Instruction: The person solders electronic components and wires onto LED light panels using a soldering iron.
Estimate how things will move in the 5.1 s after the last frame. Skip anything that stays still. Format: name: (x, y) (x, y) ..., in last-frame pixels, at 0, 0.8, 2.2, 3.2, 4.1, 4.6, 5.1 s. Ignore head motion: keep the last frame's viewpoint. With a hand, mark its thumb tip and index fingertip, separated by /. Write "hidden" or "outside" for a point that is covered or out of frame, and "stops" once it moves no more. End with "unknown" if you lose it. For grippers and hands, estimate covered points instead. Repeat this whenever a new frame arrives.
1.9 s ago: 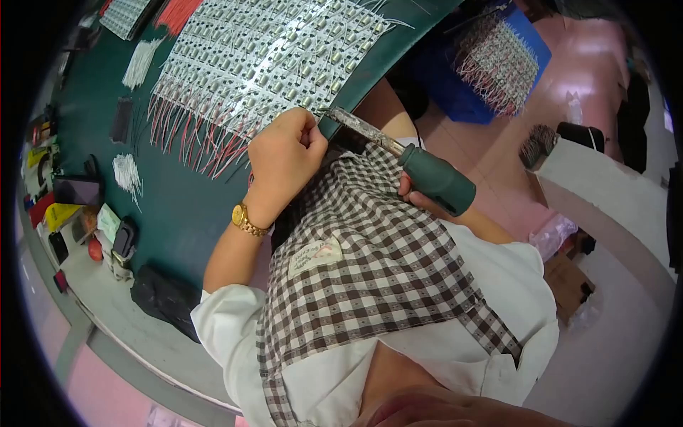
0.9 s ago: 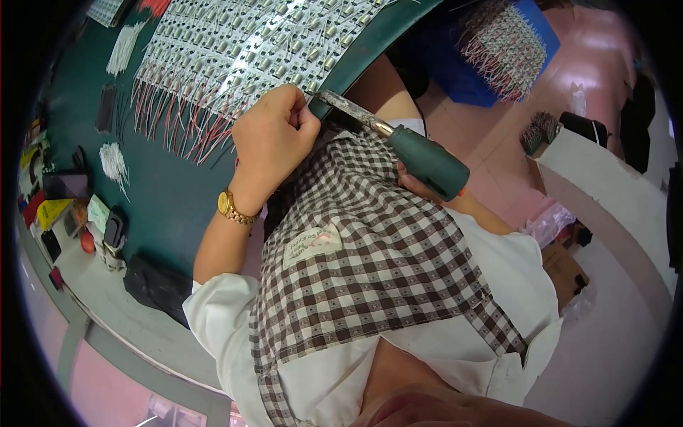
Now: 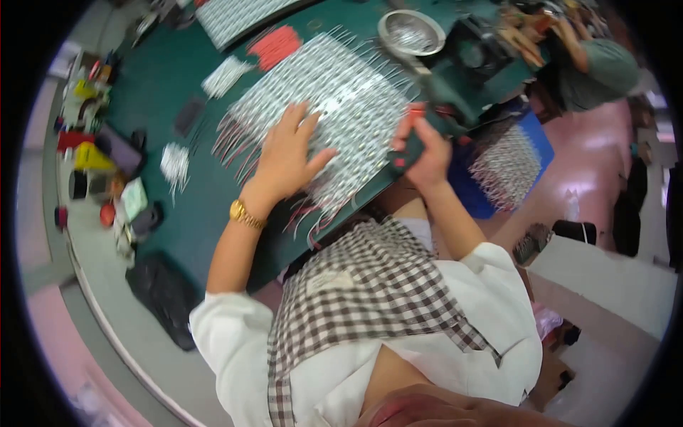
green soldering gun: (443, 98) (434, 109) (434, 102) (432, 99) (436, 99) (428, 101) (445, 100)
LED panel with red and white wires: (326, 117) (333, 131) (332, 137) stops
left hand: (325, 150)/(316, 118) (309, 204)/(309, 181) (240, 225)/(237, 218) (191, 221)/(190, 217) (205, 129)/(201, 128) (200, 126)/(199, 122) (199, 102)/(197, 105)
right hand: (422, 121)/(411, 110) (420, 128)/(405, 111) (431, 126)/(413, 110) (427, 129)/(408, 110) (425, 128)/(411, 108) (416, 129)/(403, 111) (433, 132)/(422, 111)

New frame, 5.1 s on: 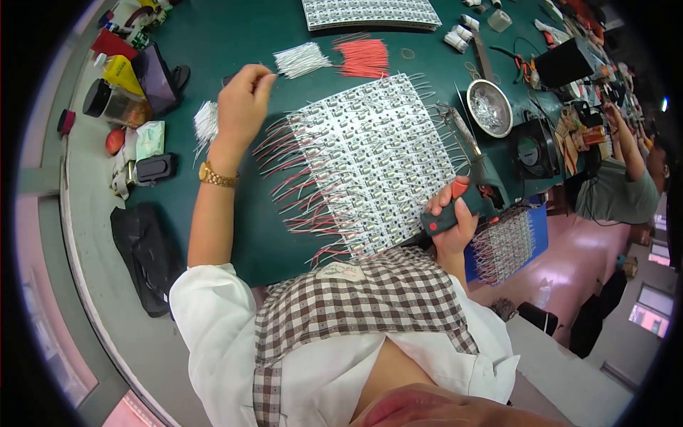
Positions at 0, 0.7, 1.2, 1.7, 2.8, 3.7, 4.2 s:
green soldering gun: (482, 179) (423, 137) (402, 158) (389, 158) (420, 158) (394, 174) (416, 169)
left hand: (272, 77)/(268, 77) (320, 113)/(314, 113) (316, 113)/(313, 113) (316, 112)/(313, 111) (316, 105)/(311, 105) (321, 120)/(317, 122) (321, 120)/(316, 119)
right hand: (461, 201)/(459, 179) (397, 172)/(394, 151) (381, 191)/(377, 177) (370, 185)/(375, 186) (388, 191)/(384, 173) (377, 201)/(379, 196) (387, 201)/(386, 185)

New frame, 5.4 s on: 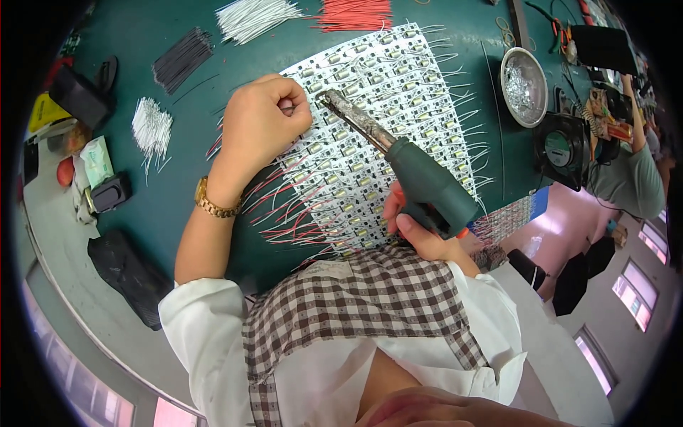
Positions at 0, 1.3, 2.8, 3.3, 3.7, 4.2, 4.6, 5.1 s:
green soldering gun: (423, 179) (442, 180) (412, 192) (403, 194) (425, 191) (442, 193) (436, 194) (424, 200)
small bunch of black wires: (287, 105) hidden (300, 118) (299, 118) hidden hidden hidden hidden
single black wire: (195, 88) (195, 88) (195, 88) (195, 88) (195, 88) (248, 103) (306, 124) (308, 129)
left hand: (300, 107)/(296, 106) (230, 81)/(224, 80) (310, 120)/(305, 120) (311, 123)/(307, 120) (307, 120)/(303, 117) (207, 75)/(202, 73) (319, 115)/(315, 114) (316, 130)/(310, 128)
right hand: (392, 219)/(386, 208) (404, 219)/(402, 190) (389, 231)/(389, 215) (386, 233)/(383, 213) (393, 231)/(392, 192) (407, 231)/(410, 191) (408, 230)/(407, 192) (398, 238)/(397, 203)

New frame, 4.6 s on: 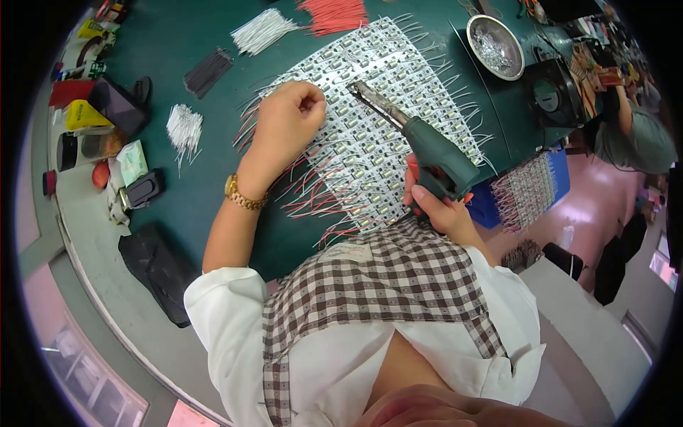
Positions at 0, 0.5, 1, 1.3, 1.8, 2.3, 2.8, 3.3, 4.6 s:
green soldering gun: (434, 153) (426, 162) (412, 163) (411, 163) (433, 156) (424, 143) (434, 129) (454, 126) (411, 150)
left hand: (318, 100)/(316, 100) (321, 118)/(316, 117) (320, 120)/(315, 120) (322, 119)/(317, 118) (317, 121)/(310, 120) (308, 118)/(303, 120) (270, 139)/(265, 135) (303, 124)/(303, 108) (303, 119)/(320, 105)
right hand: (414, 191)/(408, 157) (407, 202)/(402, 170) (401, 199)/(396, 176) (400, 198)/(398, 187) (412, 192)/(407, 161) (408, 180)/(406, 164) (416, 166)/(408, 140) (433, 160)/(421, 137) (394, 191)/(390, 162)

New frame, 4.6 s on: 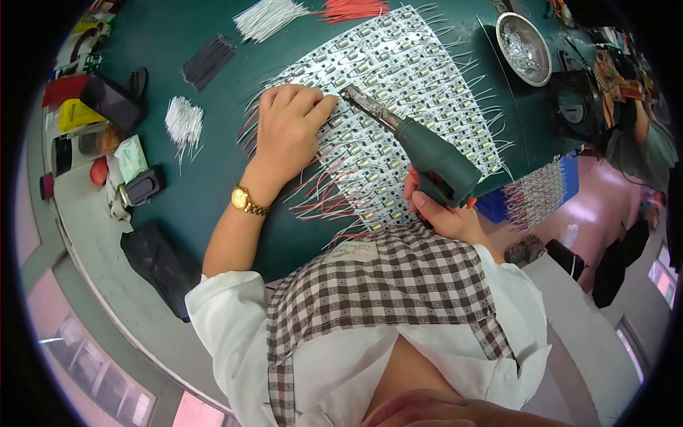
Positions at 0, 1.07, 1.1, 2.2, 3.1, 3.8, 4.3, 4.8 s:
green soldering gun: (431, 156) (482, 133) (481, 130) (474, 120) (484, 129) (436, 177) (427, 179) (457, 175)
small bunch of black wires: hidden hidden hidden (223, 53) (325, 121) stops
left hand: (314, 116)/(333, 102) (315, 114)/(329, 101) (317, 114)/(331, 101) (216, 70)/(217, 61) (334, 119)/(333, 114) stops
right hand: (412, 199)/(408, 167) (453, 173)/(449, 136) (454, 171)/(449, 133) (460, 152)/(447, 124) (469, 161)/(453, 129) (413, 217)/(413, 183) (411, 215)/(410, 195) (426, 215)/(424, 181)

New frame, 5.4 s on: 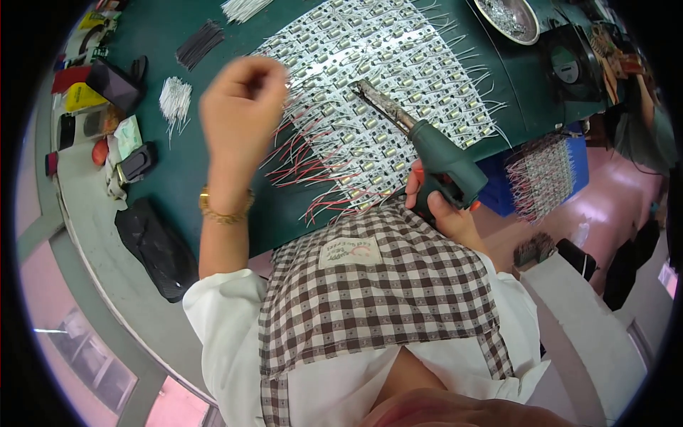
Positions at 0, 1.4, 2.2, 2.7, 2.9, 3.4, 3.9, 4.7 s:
green soldering gun: (441, 158) (449, 174) (464, 171) (449, 187) (439, 184) (432, 187) (462, 181) (444, 193)
small bunch of black wires: hidden (313, 100) (322, 115) (325, 116) (323, 115) (321, 116) (317, 114) (330, 124)
left hand: (281, 77)/(278, 74) (325, 102)/(316, 101) (337, 100)/(334, 98) (339, 111)/(331, 114) (337, 113)/(331, 116) (334, 114)/(328, 117) (331, 113)/(325, 112) (338, 126)/(334, 124)
right hand: (426, 196)/(416, 167) (424, 214)/(415, 187) (451, 211)/(428, 167) (434, 227)/(419, 196) (433, 227)/(415, 190) (419, 227)/(409, 193) (439, 217)/(429, 181) (436, 229)/(421, 192)

